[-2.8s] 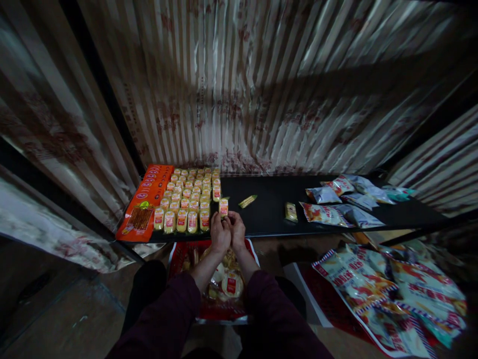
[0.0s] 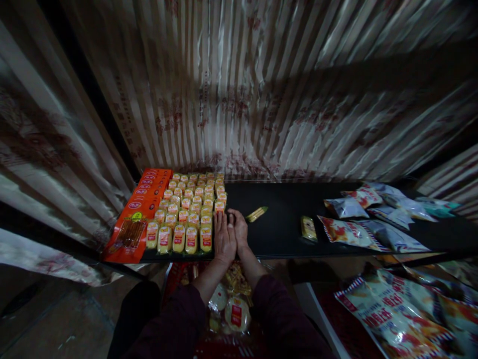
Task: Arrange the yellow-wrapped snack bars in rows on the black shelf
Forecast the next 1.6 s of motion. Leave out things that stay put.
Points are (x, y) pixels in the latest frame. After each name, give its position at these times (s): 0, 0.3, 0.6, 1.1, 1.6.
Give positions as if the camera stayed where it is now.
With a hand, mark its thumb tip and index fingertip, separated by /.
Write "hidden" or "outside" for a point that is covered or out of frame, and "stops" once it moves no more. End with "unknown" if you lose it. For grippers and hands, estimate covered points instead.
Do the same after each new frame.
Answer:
right hand: (231, 217)/(227, 212) (232, 204)/(228, 200) (229, 197)/(225, 194) stops

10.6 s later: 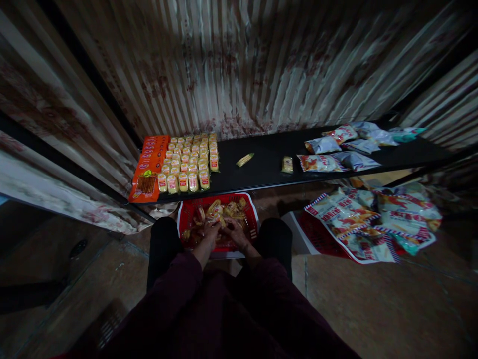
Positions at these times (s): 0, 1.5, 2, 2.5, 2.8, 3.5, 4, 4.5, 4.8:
yellow-wrapped snack bar with red label: (222, 222) (224, 221) (220, 222) (221, 222) (223, 217) (222, 210) (224, 203) (227, 199) (226, 197)
right hand: (222, 227)/(222, 221) (225, 224)/(225, 218) (226, 223)/(224, 219) (225, 223)/(223, 220) (226, 222)/(225, 218) (226, 214)/(226, 209) (229, 208)/(231, 205) (232, 205)/(231, 203) (231, 205)/(230, 203)

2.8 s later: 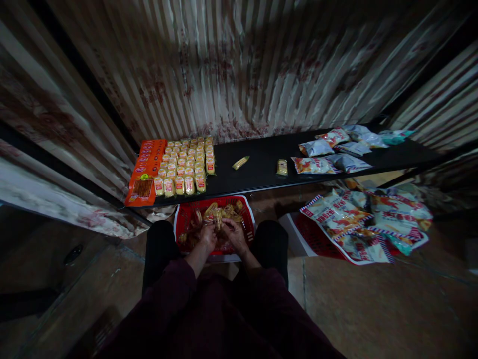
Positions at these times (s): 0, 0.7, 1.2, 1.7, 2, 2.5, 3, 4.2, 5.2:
yellow-wrapped snack bar with red label: (219, 219) (217, 212) (219, 205) (222, 201) (221, 200) (222, 199) (223, 197) (220, 185) (216, 173)
left hand: (217, 225)/(215, 224) (217, 219)/(215, 214) (216, 214)/(216, 207) (220, 212)/(222, 203) (220, 215)/(223, 204) (222, 215)/(223, 205) (221, 215)/(222, 202) (216, 198)/(218, 187) (217, 188)/(215, 176)
right hand: (222, 224)/(221, 221) (221, 216)/(222, 212) (224, 211)/(227, 207) (227, 208)/(226, 205) (226, 208)/(225, 205) (224, 208)/(224, 204) (225, 204)/(225, 201) (222, 192)/(222, 187) unknown

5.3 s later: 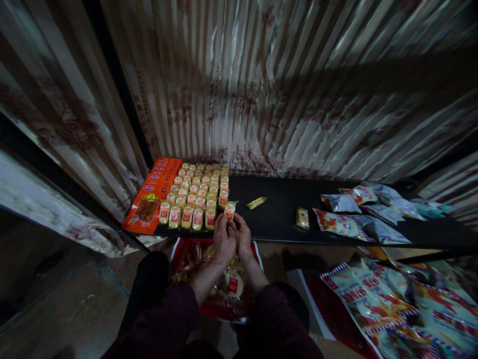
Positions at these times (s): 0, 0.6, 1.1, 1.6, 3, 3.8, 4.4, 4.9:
yellow-wrapped snack bar with red label: (229, 211) (226, 206) (223, 205) (223, 205) (223, 203) (223, 200) stops
left hand: (228, 228)/(228, 214) (228, 220)/(227, 211) (229, 220)/(228, 210) (229, 220)/(227, 210) (229, 218)/(227, 209) (230, 221)/(230, 205) stops

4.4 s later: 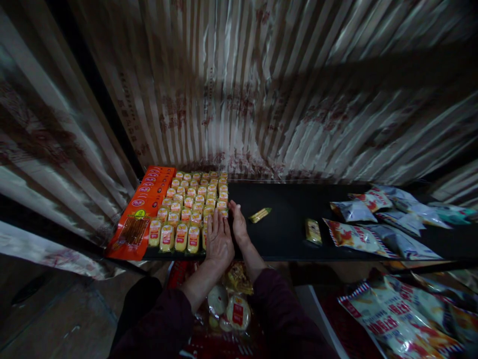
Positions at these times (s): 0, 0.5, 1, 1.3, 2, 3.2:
left hand: (228, 236)/(227, 218) (229, 237)/(227, 218) (227, 236)/(227, 217) (227, 236)/(226, 217) (228, 235)/(227, 218) (234, 247)/(233, 229)
right hand: (239, 205)/(230, 201) (238, 203)/(231, 199) (235, 197)/(228, 194) (234, 197)/(228, 194) (233, 196)/(228, 194) (242, 209)/(236, 204)

